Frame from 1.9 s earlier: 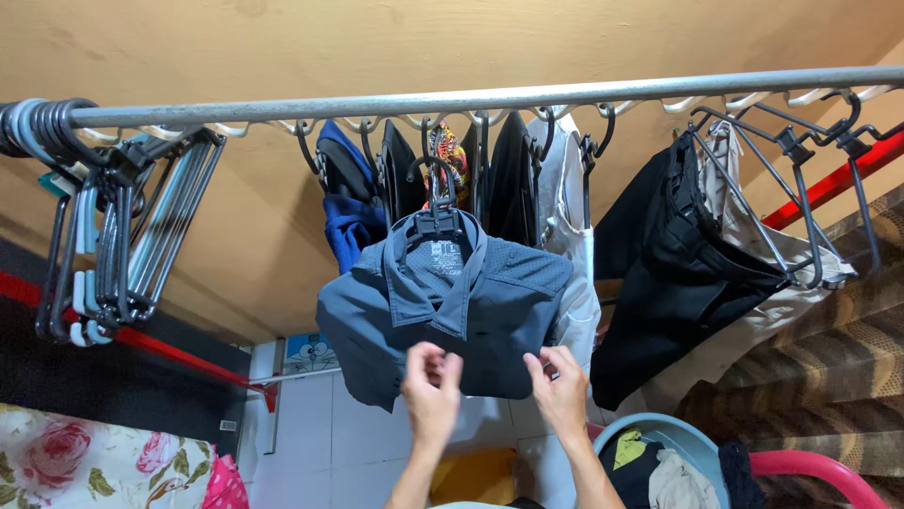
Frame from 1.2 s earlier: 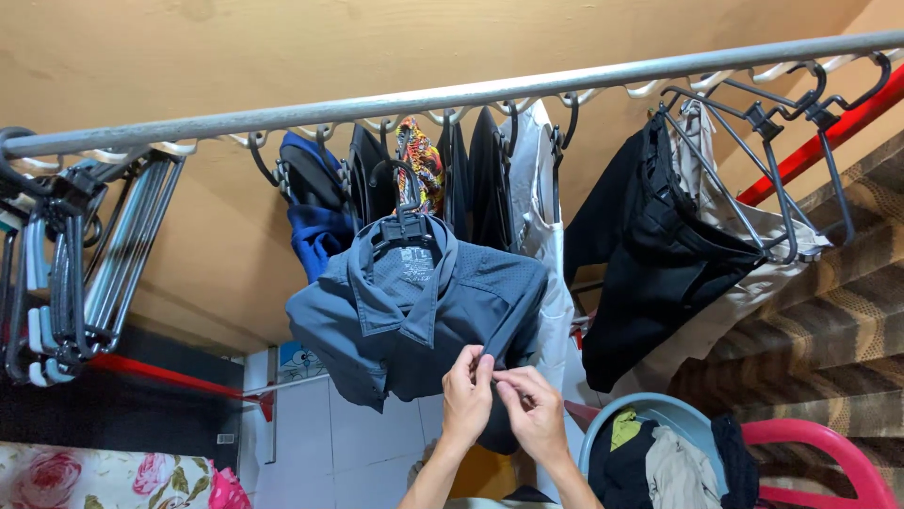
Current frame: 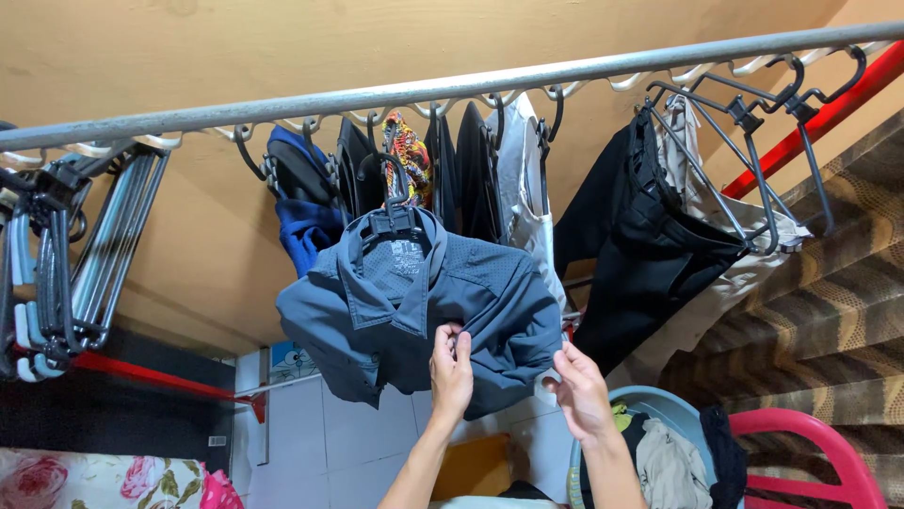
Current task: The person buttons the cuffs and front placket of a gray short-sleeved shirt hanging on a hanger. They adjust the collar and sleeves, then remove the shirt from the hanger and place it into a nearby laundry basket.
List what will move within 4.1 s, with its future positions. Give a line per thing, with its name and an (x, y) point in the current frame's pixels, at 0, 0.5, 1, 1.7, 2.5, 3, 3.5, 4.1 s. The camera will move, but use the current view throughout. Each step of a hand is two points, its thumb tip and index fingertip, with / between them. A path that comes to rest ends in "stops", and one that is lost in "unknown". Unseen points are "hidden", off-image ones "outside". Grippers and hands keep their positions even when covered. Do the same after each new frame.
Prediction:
left hand: (463, 334)/(463, 335) (509, 364)/(507, 351) (512, 361)/(511, 359) (492, 343)/(492, 349) (495, 350)/(489, 348) (527, 372)/(526, 372) (492, 362)/(493, 363) (504, 375)/(505, 378)
right hand: (554, 352)/(543, 351) (579, 355)/(567, 349) (584, 358)/(573, 357) (543, 372)/(556, 359) (573, 342)/(565, 352) (585, 339)/(574, 344) (587, 344)/(595, 343) (558, 361)/(556, 359)

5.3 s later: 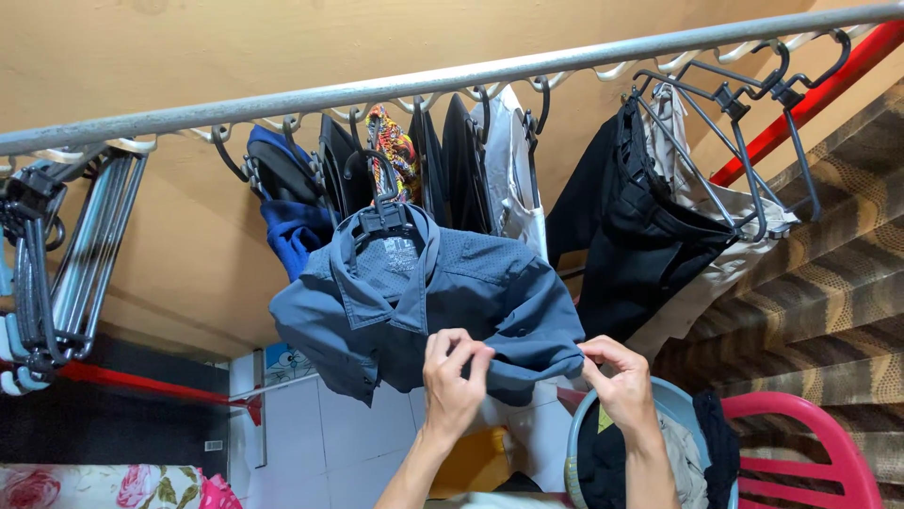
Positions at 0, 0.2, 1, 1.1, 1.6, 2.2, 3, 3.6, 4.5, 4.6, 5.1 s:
left hand: (487, 348)/(485, 353) (541, 366)/(531, 357) (508, 351)/(528, 345) (505, 348)/(522, 348) (509, 337)/(510, 347) (508, 333)/(507, 342) (511, 338)/(512, 346) (501, 340)/(501, 332) (512, 337)/(514, 335) (510, 336)/(509, 334) (521, 339)/(523, 341)
right hand: (576, 359)/(569, 354) (573, 361)/(568, 353) (580, 368)/(574, 364) (582, 370)/(575, 363) (584, 363)/(574, 353) (554, 371)/(560, 360) (561, 376)/(563, 366) (594, 370)/(594, 361) (615, 379)/(614, 368) (613, 379)/(611, 370) (572, 382)/(581, 356)

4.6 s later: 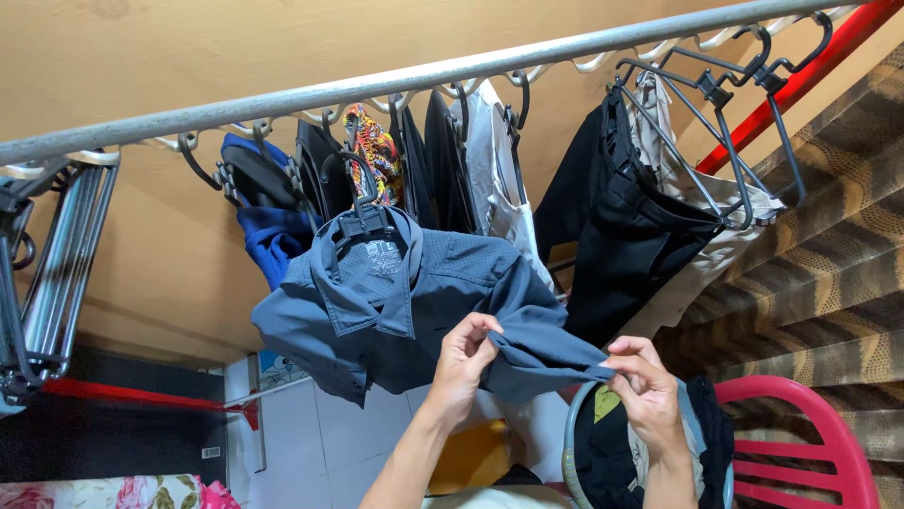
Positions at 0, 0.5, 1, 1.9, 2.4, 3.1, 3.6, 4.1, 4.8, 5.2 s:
left hand: (499, 336)/(499, 334) (511, 338)/(514, 340) (488, 336)/(498, 331) (520, 362)/(522, 361) (501, 361)/(500, 370) (496, 368)/(493, 377) (498, 364)/(496, 368) (541, 377)/(532, 372) (515, 352)/(518, 357) (500, 339)/(496, 347)
right hand: (605, 374)/(602, 365) (563, 379)/(572, 353) (564, 346)/(554, 352) (571, 340)/(565, 346) (574, 347)/(575, 340) (545, 373)/(550, 366) (572, 356)/(566, 358) (582, 362)/(574, 360) (594, 362)/(584, 365) (596, 354)/(583, 350)

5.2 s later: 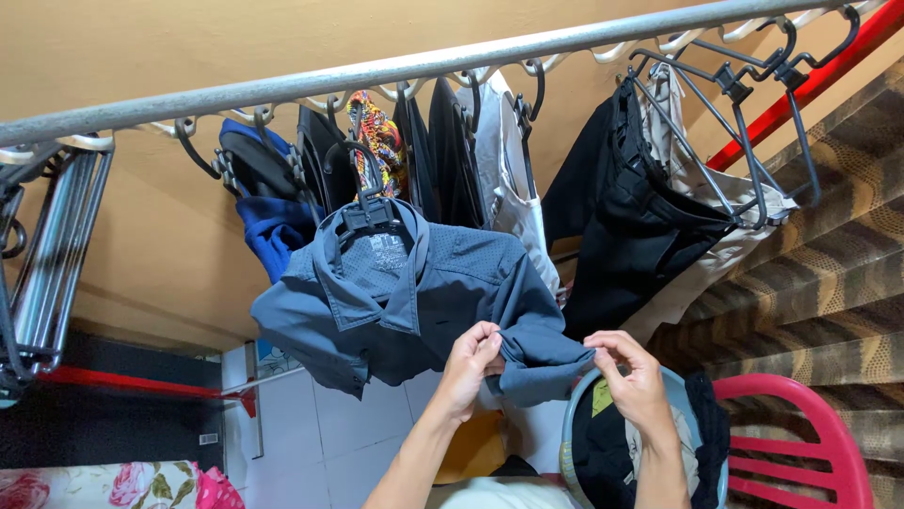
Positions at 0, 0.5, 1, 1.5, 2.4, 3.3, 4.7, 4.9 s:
left hand: (500, 334)/(497, 341) (511, 338)/(511, 347) (556, 393)/(520, 357) (503, 360)/(515, 348) (504, 337)/(505, 330) (533, 388)/(511, 329) (536, 341)/(546, 352) (532, 345)/(537, 343)
right hand: (597, 350)/(584, 346) (533, 378)/(541, 363) (564, 341)/(559, 340) (561, 340)/(549, 337) (556, 368)/(546, 360) (585, 357)/(583, 345) stops

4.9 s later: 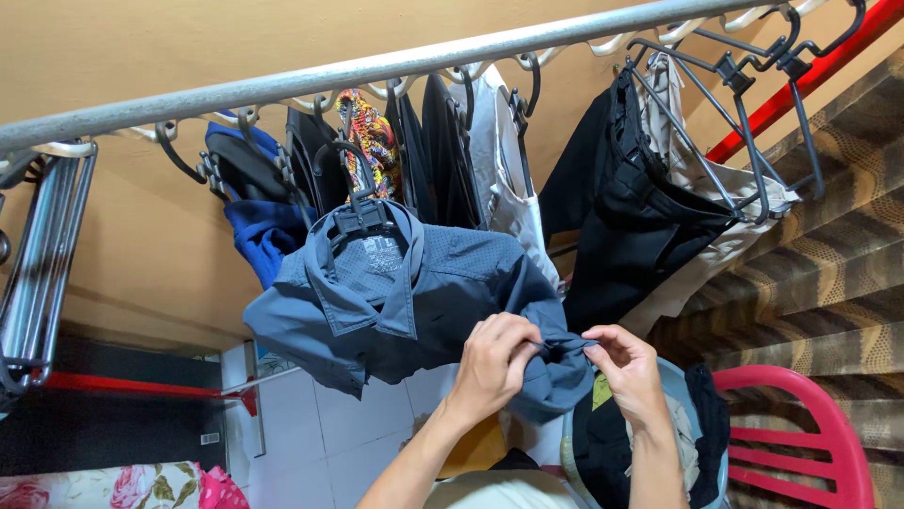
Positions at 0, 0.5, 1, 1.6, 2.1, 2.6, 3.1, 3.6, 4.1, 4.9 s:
left hand: (532, 343)/(537, 341) (509, 325)/(511, 326) (514, 328)/(513, 330) (538, 393)/(529, 337) (498, 362)/(514, 330) (475, 361)/(505, 331) (545, 353)/(565, 360) (533, 350)/(535, 344) (519, 338)/(518, 335) (530, 347)/(524, 347)
right hand: (585, 347)/(584, 336) (607, 349)/(589, 337) (550, 359)/(550, 345) (575, 339)/(572, 344) (591, 340)/(592, 339) (591, 340)/(589, 341) (570, 348)/(571, 349) (553, 377)/(574, 325) (562, 362)/(574, 323) (557, 358)/(550, 352)

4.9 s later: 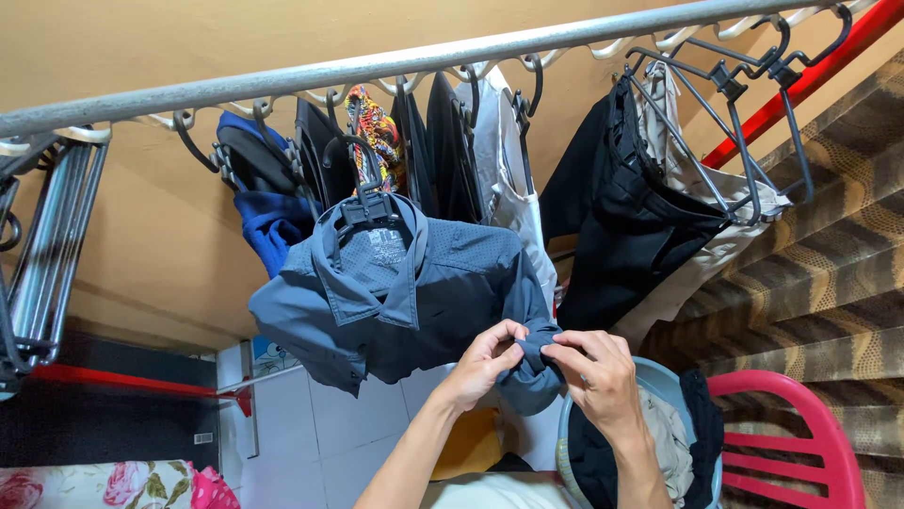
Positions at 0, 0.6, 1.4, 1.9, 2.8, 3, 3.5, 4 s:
left hand: (526, 346)/(521, 345) (515, 360)/(536, 345) (542, 369)/(545, 363) (533, 361)/(536, 356) (533, 370)/(530, 331) (532, 366)/(534, 341) (534, 376)/(546, 366) (520, 380)/(525, 366)
right hand: (553, 356)/(546, 350) (588, 338)/(584, 335) (585, 340)/(582, 336) (580, 354)/(558, 348) (613, 339)/(604, 338) (614, 340)/(606, 330) (567, 371)/(566, 353) (585, 356)/(587, 350)

